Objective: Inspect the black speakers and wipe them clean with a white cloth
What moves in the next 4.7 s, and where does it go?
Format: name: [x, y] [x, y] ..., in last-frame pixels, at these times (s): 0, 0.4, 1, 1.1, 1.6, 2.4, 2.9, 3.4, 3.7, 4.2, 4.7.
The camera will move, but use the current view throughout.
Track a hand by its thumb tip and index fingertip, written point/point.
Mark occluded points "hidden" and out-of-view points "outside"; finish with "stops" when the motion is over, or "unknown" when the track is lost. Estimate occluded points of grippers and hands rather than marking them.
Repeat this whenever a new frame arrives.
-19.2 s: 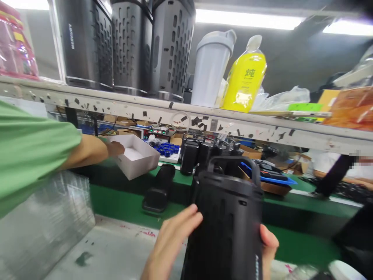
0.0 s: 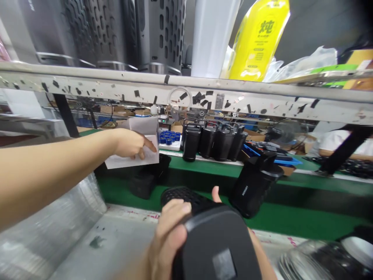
black speaker with carry handle: hidden [203, 214] [191, 206] [190, 200] [213, 209] [196, 218] [218, 213] [203, 214] [202, 209] [199, 207] [195, 195]

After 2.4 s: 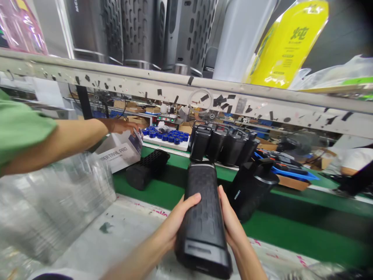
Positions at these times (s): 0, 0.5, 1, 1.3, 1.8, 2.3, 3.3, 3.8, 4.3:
black speaker with carry handle: [203, 218] [226, 216] [212, 215] [210, 210] [207, 208] [202, 196] [207, 205] [186, 176] [194, 176]
left hand: [201, 194]/[206, 196] [206, 258]/[192, 190] unknown

